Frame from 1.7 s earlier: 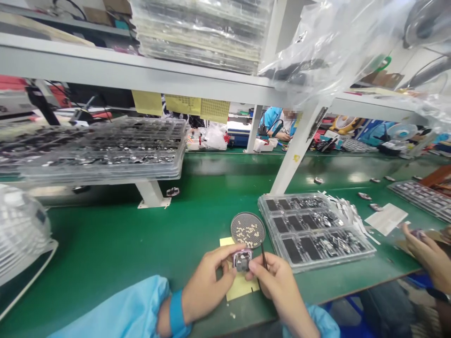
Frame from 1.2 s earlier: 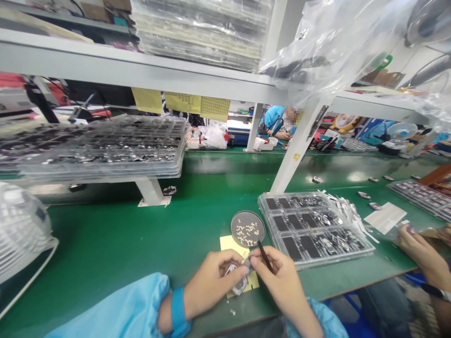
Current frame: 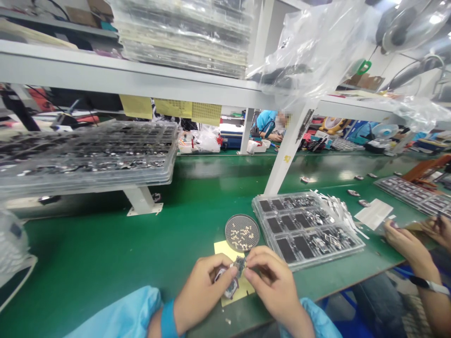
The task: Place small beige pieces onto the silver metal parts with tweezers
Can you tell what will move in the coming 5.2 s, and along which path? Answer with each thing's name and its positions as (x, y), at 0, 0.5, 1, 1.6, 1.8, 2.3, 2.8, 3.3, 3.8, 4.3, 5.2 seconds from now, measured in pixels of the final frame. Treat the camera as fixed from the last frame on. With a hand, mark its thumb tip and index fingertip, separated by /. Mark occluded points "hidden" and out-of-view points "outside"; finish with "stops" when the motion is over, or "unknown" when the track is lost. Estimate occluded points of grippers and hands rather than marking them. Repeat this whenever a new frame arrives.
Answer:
black tweezers: (262, 273) (259, 263) (256, 261) (256, 262) (256, 261) (256, 262) (266, 260) (257, 264) (259, 257) (259, 250) (245, 247)
silver watch case with circuit board: (229, 282) (227, 278) (228, 280) (230, 285) (229, 284) (230, 283) (230, 266) (237, 265) (238, 262) (237, 259) (230, 254)
left hand: (239, 267)/(235, 280) (236, 268)/(233, 282) (237, 269)/(233, 284) (239, 268)/(235, 281) (239, 268)/(235, 281) (239, 268)/(236, 280) (239, 264)/(237, 256) (232, 260)/(238, 250) (240, 273)/(240, 249) (236, 270)/(236, 246) (230, 261)/(231, 246)
right hand: (247, 270)/(247, 269) (244, 265)/(247, 261) (242, 268)/(245, 269) (242, 267)/(245, 271) (241, 266)/(244, 272) (239, 267)/(244, 268) (250, 269)/(253, 265) (239, 271)/(243, 279) (243, 264)/(248, 277) (240, 258)/(245, 271) (225, 255)/(230, 253)

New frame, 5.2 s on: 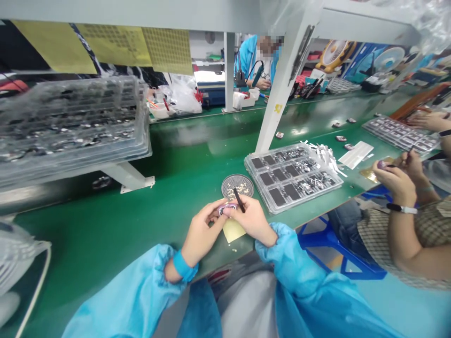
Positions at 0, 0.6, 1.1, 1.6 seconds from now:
black tweezers: (240, 201) (240, 198) (233, 206) (237, 186)
silver watch case with circuit board: (227, 208) (222, 211) (218, 211) (213, 203)
left hand: (228, 214)/(228, 202) (223, 213)/(225, 206) (221, 213)/(226, 209) (213, 204)/(214, 197)
right hand: (223, 210)/(227, 208) (224, 204)/(225, 201) (223, 213)/(224, 209) (236, 189)/(233, 189)

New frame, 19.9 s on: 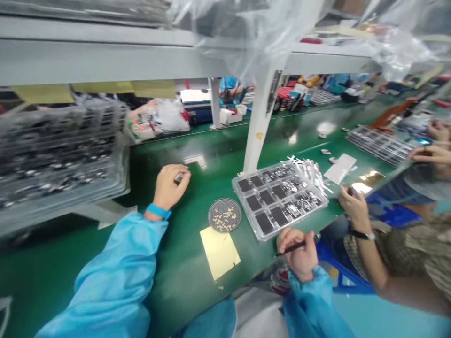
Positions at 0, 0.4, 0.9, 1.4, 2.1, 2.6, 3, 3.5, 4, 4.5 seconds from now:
black tweezers: (295, 247) (291, 241) (252, 248) (249, 247) (250, 248) (247, 247) (254, 245) (253, 242) (251, 242) (248, 243)
silver watch case: (179, 177) (178, 178) (209, 227) (224, 250) stops
left hand: (189, 178)/(186, 170) (185, 177)/(181, 175) (216, 226)/(211, 216) (230, 249)/(229, 244) (229, 246)/(228, 240) (229, 249)/(228, 240) (229, 245)/(228, 240) stops
right hand: (311, 232)/(286, 246) (293, 228)/(280, 241) (243, 259)/(239, 257) (243, 255)/(238, 247) (241, 257)/(235, 247) (240, 255)/(234, 245) (246, 251)/(241, 247) (242, 245)/(237, 242) stops

